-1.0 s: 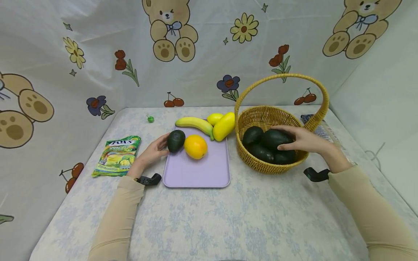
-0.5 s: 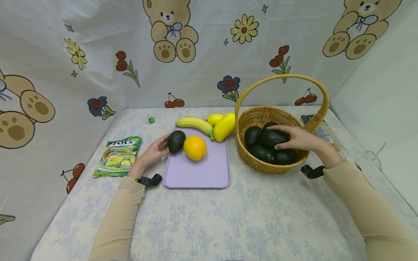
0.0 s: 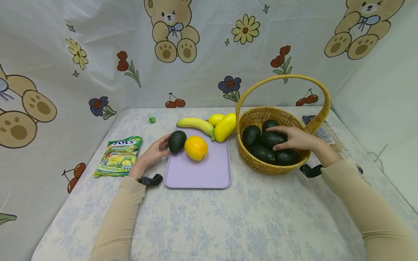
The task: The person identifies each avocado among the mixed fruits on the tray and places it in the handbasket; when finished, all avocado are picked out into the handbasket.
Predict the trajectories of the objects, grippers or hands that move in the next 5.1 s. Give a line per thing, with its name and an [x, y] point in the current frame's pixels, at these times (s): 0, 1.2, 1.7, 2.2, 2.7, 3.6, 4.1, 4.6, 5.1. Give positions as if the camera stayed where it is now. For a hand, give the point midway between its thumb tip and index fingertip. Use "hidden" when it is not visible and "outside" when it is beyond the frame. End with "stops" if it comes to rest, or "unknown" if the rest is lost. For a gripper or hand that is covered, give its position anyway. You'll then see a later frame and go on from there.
dark green avocado: [177, 141] [177, 141] [177, 141] [177, 141] [180, 142] [180, 146] [179, 147] [185, 129] [237, 111]
orange: [196, 148] [196, 148] [196, 148] [199, 145] [207, 140] [199, 143] stops
right hand: [273, 139] [248, 132] [191, 143] [182, 153] [186, 146] [184, 147] [181, 148] [187, 129] [239, 110]

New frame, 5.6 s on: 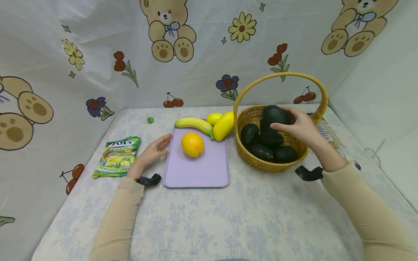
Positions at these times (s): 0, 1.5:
dark green avocado: [276, 117] [285, 134]
right hand: [279, 115] [288, 135]

